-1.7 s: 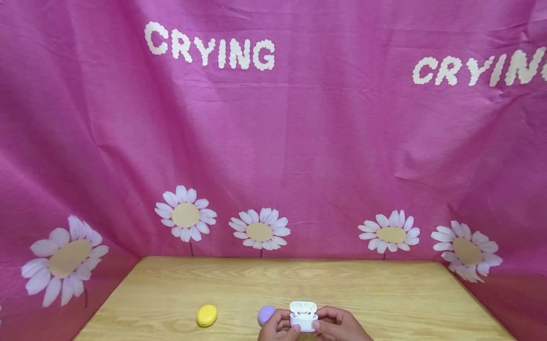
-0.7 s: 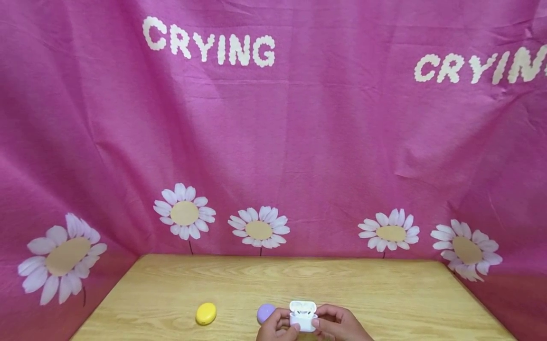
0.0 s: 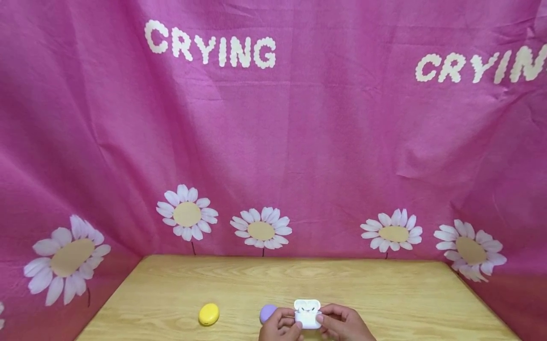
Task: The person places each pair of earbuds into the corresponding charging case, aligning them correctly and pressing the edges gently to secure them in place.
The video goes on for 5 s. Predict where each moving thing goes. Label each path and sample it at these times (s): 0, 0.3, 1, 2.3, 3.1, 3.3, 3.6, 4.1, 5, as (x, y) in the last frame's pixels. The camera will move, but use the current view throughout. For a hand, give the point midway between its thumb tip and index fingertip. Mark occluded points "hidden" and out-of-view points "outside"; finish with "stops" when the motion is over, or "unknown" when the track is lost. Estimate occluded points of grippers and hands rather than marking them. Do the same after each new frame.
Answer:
white earbud charging case: (308, 315) (313, 308) (322, 306) (322, 312) stops
left hand: (303, 312) (308, 306) (316, 302) (315, 308) stops
right hand: (317, 309) (323, 304) (333, 298) (334, 304) stops

